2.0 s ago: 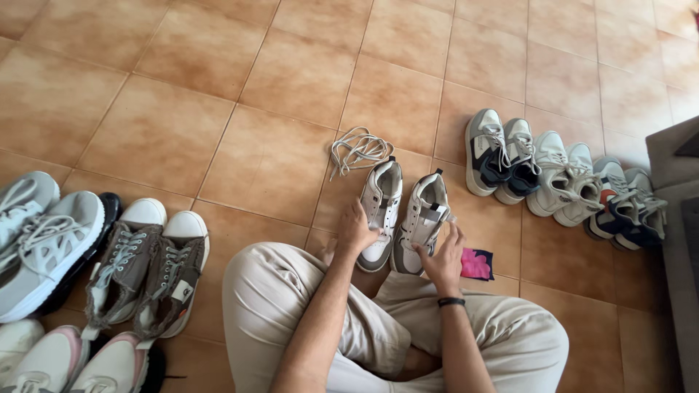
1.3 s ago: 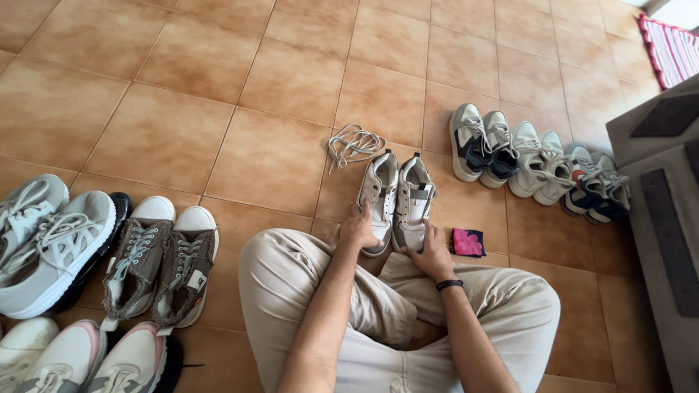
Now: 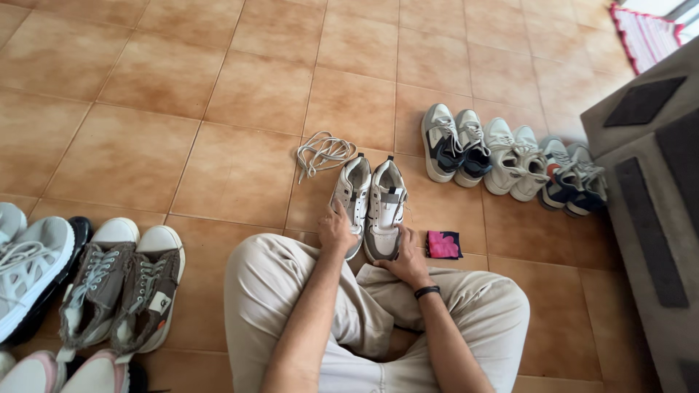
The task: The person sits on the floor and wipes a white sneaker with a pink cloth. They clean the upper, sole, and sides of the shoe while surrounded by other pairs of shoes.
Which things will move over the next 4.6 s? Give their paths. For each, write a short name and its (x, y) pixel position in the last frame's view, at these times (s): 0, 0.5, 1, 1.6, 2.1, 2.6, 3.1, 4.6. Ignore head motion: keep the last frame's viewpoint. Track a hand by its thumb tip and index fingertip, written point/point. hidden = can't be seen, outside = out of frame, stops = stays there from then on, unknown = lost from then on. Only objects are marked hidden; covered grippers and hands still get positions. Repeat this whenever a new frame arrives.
left hand: (359, 238)/(333, 196) (364, 234)/(335, 202) (367, 238)/(338, 202) (364, 240)/(338, 200) (383, 195)/(383, 177) (400, 196)/(395, 185) (397, 196)/(391, 189) (398, 186)/(396, 187)
right hand: (376, 263)/(399, 223) (389, 245)/(413, 220) (387, 246)/(415, 218) (393, 239)/(408, 220) (413, 205)/(416, 188) (420, 200)/(410, 187) (419, 198)/(412, 189) (400, 197)/(403, 196)

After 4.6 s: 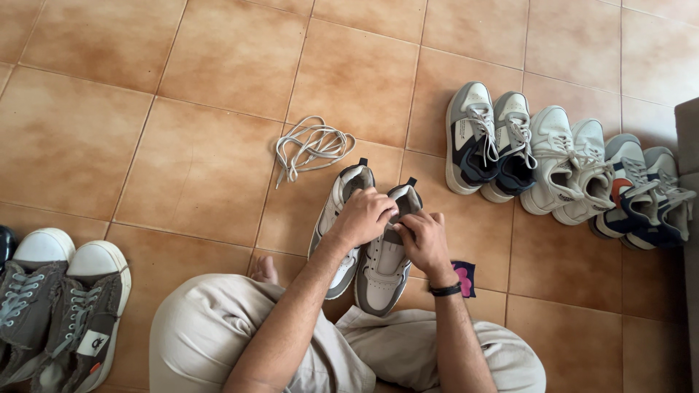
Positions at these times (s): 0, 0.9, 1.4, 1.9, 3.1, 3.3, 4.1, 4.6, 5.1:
left hand: (394, 211)/(392, 211) (380, 234)/(392, 221) (376, 228)/(393, 223) (379, 229)/(393, 218) (383, 223)/(397, 208) (383, 221)/(397, 209) (382, 220)/(395, 210) (380, 220)/(394, 211) (375, 227)/(393, 211)
right hand: (395, 226)/(399, 224) (422, 236)/(410, 224) (420, 231)/(406, 218) (423, 230)/(412, 213) (424, 234)/(410, 215) (423, 234)/(409, 214) (422, 233)/(409, 214) (419, 230)/(412, 216) (418, 238)/(412, 218)

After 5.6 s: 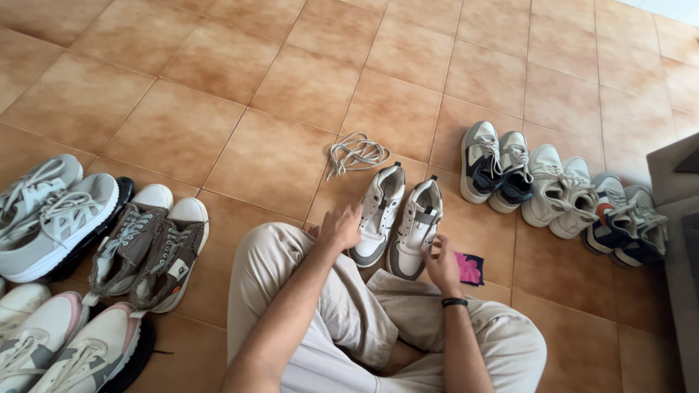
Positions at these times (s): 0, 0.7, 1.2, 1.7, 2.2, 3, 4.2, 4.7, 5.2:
dark pink cloth: hidden hidden hidden hidden hidden hidden (219, 188) (239, 182) (369, 234)
left hand: (362, 230)/(358, 206) (374, 242)/(352, 200) (376, 228)/(354, 195) (367, 211)/(357, 194) (368, 211)/(358, 195) (276, 161)/(283, 159) (261, 167)/(259, 165) (237, 189)/(234, 186) (353, 218)/(360, 203)
right hand: (421, 250)/(437, 237) (407, 251)/(427, 235) (375, 185)/(374, 179) (378, 197)/(370, 172) (384, 197)/(383, 177) (438, 290)/(437, 285) (418, 292)/(413, 286) (418, 295)/(411, 291) (420, 284)/(416, 263)

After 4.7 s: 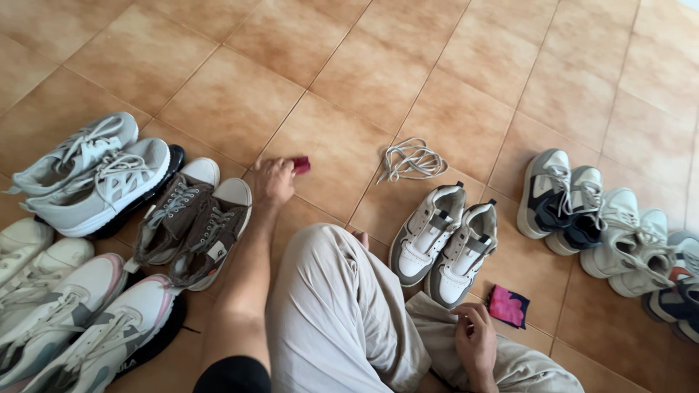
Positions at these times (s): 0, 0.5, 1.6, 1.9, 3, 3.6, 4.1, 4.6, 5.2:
white and grey unlaced sneaker: (463, 254) (463, 254) (463, 254) (463, 254) (468, 254) (518, 250) (489, 277) (453, 272) (452, 274)
dark pink cloth: (297, 166) (436, 250) (476, 321) (479, 321) (545, 295) (582, 311) (584, 316) (488, 278) (533, 274)
left hand: (292, 173)/(290, 169) (419, 228)/(425, 213) (466, 322)/(458, 297) (467, 320)/(462, 305) (491, 254)/(481, 236) (522, 232)/(507, 220) (453, 281)/(463, 281) (454, 269)/(462, 275) (465, 283)/(463, 286)
right hand: (461, 317)/(455, 312) (474, 310)/(471, 286) (471, 316)/(470, 306) (485, 317)/(476, 306) (537, 293)/(540, 283) (575, 308)/(581, 297) (579, 310)/(588, 307) (487, 291)/(487, 268) (525, 281)/(530, 266)

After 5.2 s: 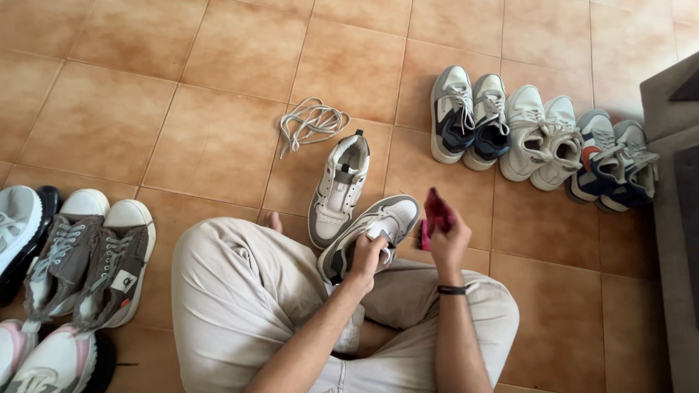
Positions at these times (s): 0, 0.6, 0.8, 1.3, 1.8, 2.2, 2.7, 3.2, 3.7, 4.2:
white and grey unlaced sneaker: (369, 236) (376, 233) (377, 236) (377, 236) (377, 233) (375, 234) (384, 241) (391, 225) (391, 227) (394, 234)
dark pink cloth: (438, 213) (414, 240) (415, 229) (403, 226) (395, 234) (396, 241) (458, 233) (460, 201) (412, 207) (409, 204)
left hand: (384, 241)/(382, 244) (357, 221)/(382, 219) (363, 222)/(384, 221) (368, 224)/(386, 222) (366, 220)/(385, 220) (364, 219)/(384, 221) (371, 222)/(386, 224) (396, 240)/(404, 239) (396, 242)/(404, 239) (398, 247)/(405, 246)
right hand: (437, 221)/(438, 205) (417, 244)/(413, 229) (421, 237)/(409, 217) (411, 238)/(397, 214) (406, 242)/(390, 223) (412, 257)/(391, 231) (462, 231)/(466, 226) (462, 210)/(462, 189) (414, 219)/(402, 202) (409, 216)/(397, 200)

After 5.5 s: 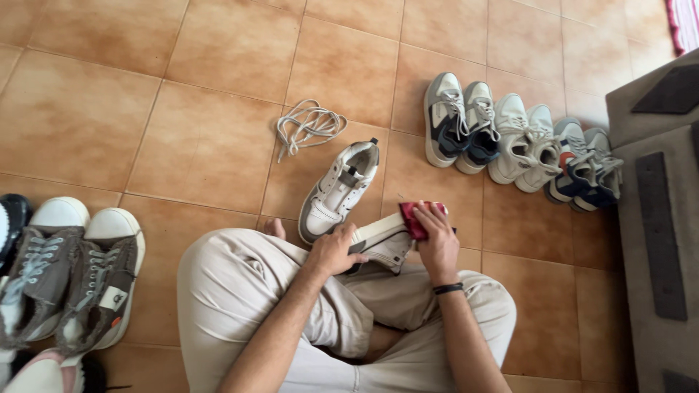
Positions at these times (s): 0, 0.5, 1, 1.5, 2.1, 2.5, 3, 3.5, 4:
white and grey unlaced sneaker: (380, 238) (381, 238) (384, 237) (387, 239) (384, 241) (388, 238) (386, 239) (373, 256) (365, 244)
dark pink cloth: (419, 218) (430, 221) (423, 213) (417, 217) (414, 218) (443, 221) (427, 217) (393, 240) (393, 217)
left hand: (366, 259)/(351, 224) (365, 260)/(349, 227) (366, 260)/(350, 230) (367, 260)/(352, 234) (366, 261)/(350, 235) (365, 262)/(350, 233) (356, 273)/(347, 239) (380, 255)/(378, 216) (363, 249)/(358, 213)
right hand: (420, 232)/(414, 209) (429, 224)/(427, 202) (424, 221)/(419, 206) (415, 232)/(409, 214) (414, 231)/(406, 213) (444, 221)/(445, 209) (431, 225)/(430, 201) (402, 245)/(396, 221) (399, 236)/(393, 203)

